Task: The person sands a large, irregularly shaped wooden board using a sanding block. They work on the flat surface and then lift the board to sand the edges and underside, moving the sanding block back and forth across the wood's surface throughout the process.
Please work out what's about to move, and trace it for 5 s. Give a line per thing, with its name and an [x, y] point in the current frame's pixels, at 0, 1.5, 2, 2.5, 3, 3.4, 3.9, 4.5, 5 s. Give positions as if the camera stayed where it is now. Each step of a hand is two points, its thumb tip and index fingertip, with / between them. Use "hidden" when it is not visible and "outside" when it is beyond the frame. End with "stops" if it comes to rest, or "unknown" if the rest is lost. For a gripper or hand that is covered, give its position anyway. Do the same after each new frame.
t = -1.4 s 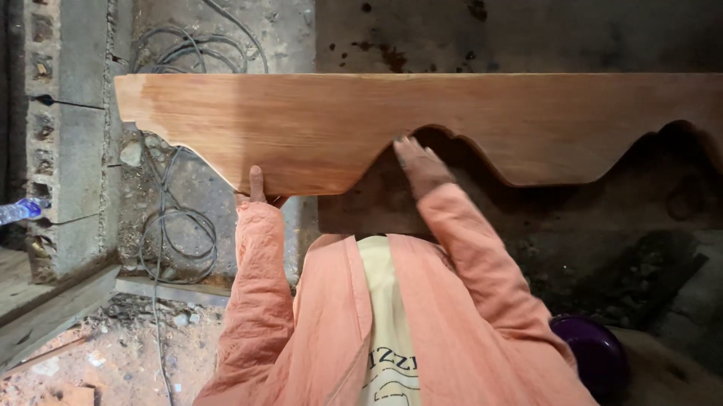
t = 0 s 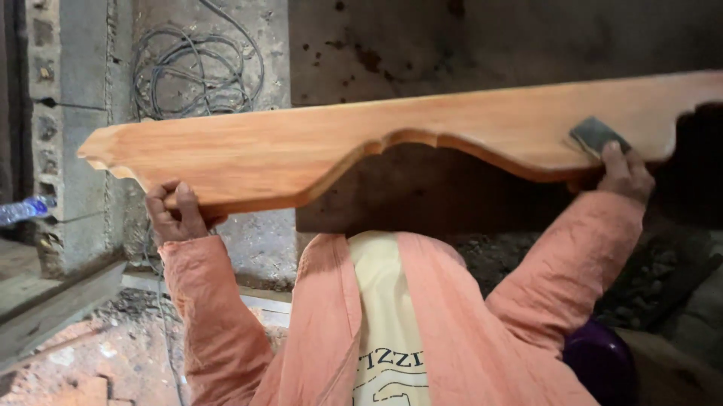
long scalloped wooden board: [409, 115] [382, 82] [380, 91] [393, 89] [391, 87] [389, 85] [388, 85] [390, 82] [390, 78]
small dark sanding block: [598, 138] [407, 93] [389, 93] [431, 116] [429, 111] [397, 105] [403, 117] [392, 102] [399, 96]
left hand: [183, 191]/[178, 187] [260, 111]/[222, 89] [262, 111]/[220, 93] [262, 112]/[222, 93] [261, 109]/[221, 94] stops
right hand: [615, 146]/[611, 147] [413, 94]/[414, 87] [404, 92]/[388, 70] [425, 129]/[421, 116] [402, 115]/[406, 108] [388, 115]/[391, 109] [394, 127]/[399, 125] [386, 105]/[389, 112] [391, 100]/[394, 103]

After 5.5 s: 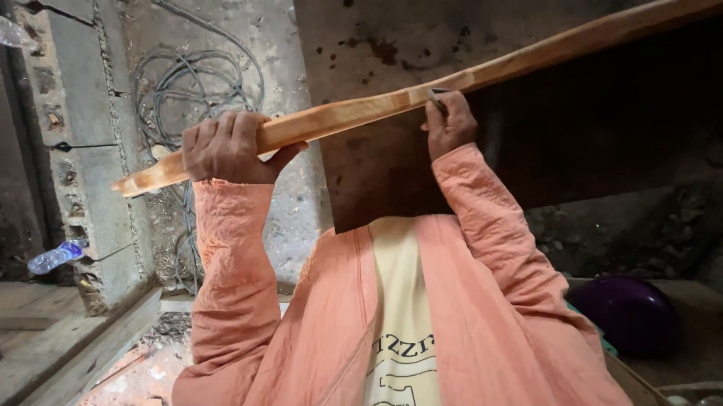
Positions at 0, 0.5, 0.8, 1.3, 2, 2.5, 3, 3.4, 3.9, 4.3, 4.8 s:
small dark sanding block: [437, 99] [424, 95] [424, 92] [421, 101] [417, 103] [421, 106] [421, 111] [433, 116] [419, 111] [414, 118] [415, 79]
right hand: [426, 102]/[427, 106] [423, 100]/[423, 103] [423, 101]/[425, 109] [417, 105]/[422, 110] [410, 109]/[413, 112] [421, 110]/[421, 113] [415, 115]/[422, 108] [420, 113]/[429, 107] [411, 113]/[416, 111] [400, 114]/[405, 116] [422, 93]/[421, 89]

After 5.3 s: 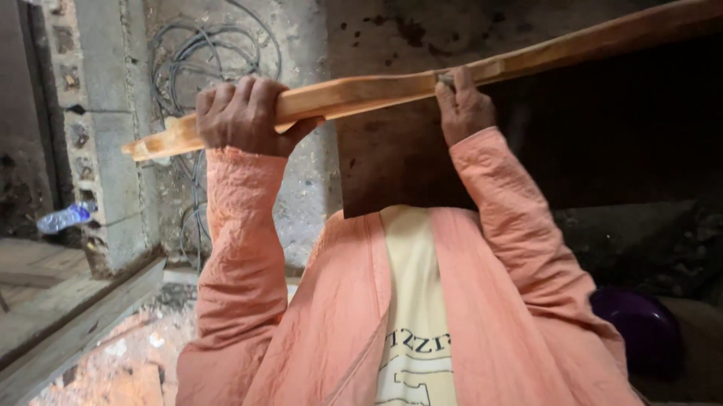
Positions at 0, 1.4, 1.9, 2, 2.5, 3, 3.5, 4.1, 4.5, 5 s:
small dark sanding block: [445, 80] [460, 77] [444, 85] [457, 81] [443, 87] [448, 75] [458, 77] [477, 84] [449, 79] [447, 87]
right hand: [444, 81]/[448, 74] [445, 74]/[458, 70] [440, 75]/[441, 80] [447, 73]/[452, 78] [440, 74]/[438, 86] [443, 75]/[447, 84] [447, 75]/[451, 86] [471, 73]/[468, 82] [442, 79]/[445, 82] [444, 78]/[444, 92]

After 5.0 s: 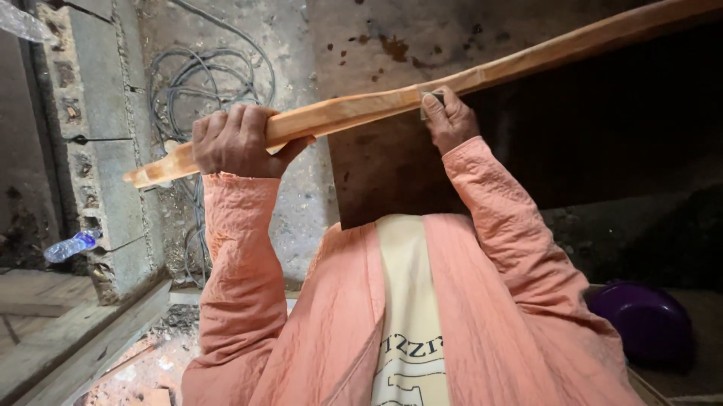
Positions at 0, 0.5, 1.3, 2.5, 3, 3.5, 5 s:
small dark sanding block: [433, 104] [441, 92] [434, 104] [453, 95] [436, 99] [457, 90] [441, 97]
left hand: [315, 132]/[274, 122] [314, 131]/[273, 121] [316, 133]/[275, 122] [317, 134]/[272, 126] [355, 131]/[313, 111] [355, 131]/[315, 115] [351, 131]/[312, 117]
right hand: [430, 96]/[430, 109] [434, 90]/[439, 100] [432, 97]/[434, 108] [446, 95]/[459, 95] [439, 101]/[443, 109] [451, 90]/[459, 96] [440, 96]/[445, 107]

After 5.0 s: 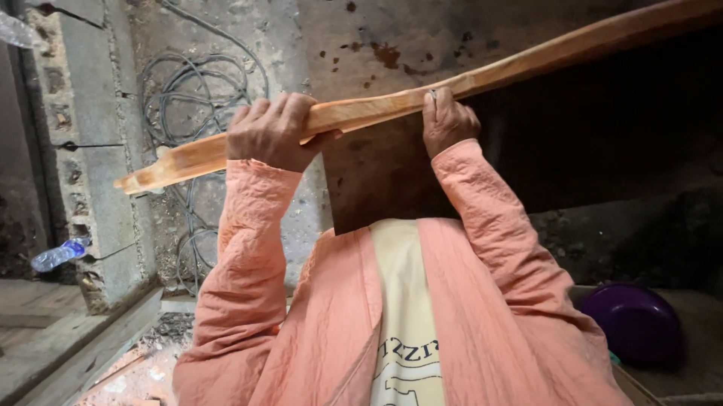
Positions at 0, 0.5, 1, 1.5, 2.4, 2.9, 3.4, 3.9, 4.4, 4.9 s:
small dark sanding block: [434, 97] [458, 88] hidden hidden hidden hidden hidden hidden [419, 171] hidden
right hand: [433, 96]/[438, 107] [452, 98]/[459, 107] [460, 65]/[477, 78] [481, 71]/[494, 66] [469, 55]/[489, 58] [491, 48]/[505, 46] [457, 62]/[475, 58] [416, 94]/[415, 101] [461, 132]/[466, 119] [399, 159]/[394, 128]

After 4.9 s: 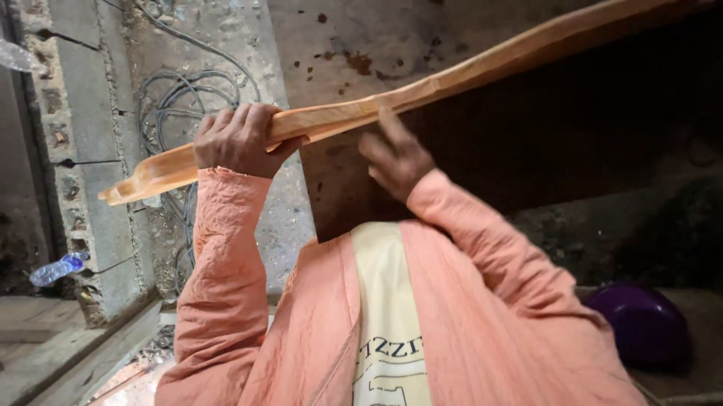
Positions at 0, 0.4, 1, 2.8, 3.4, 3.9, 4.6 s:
long scalloped wooden board: [410, 96] [412, 101] [440, 84] [437, 86] [433, 89] [432, 87] [425, 90]
small dark sanding block: hidden hidden hidden [482, 55] [431, 74] [418, 78] [462, 65]
left hand: [309, 135]/[277, 115] [338, 127]/[316, 113] [406, 104]/[397, 92] [400, 92]/[401, 99] [404, 90]/[401, 99] [400, 88]/[401, 96] [369, 106]/[369, 102]
right hand: [375, 162]/[367, 132] [411, 144]/[406, 142] [511, 47]/[508, 14] [507, 60]/[491, 64] [449, 74]/[443, 75] [440, 81]/[425, 73] [479, 61]/[482, 58]

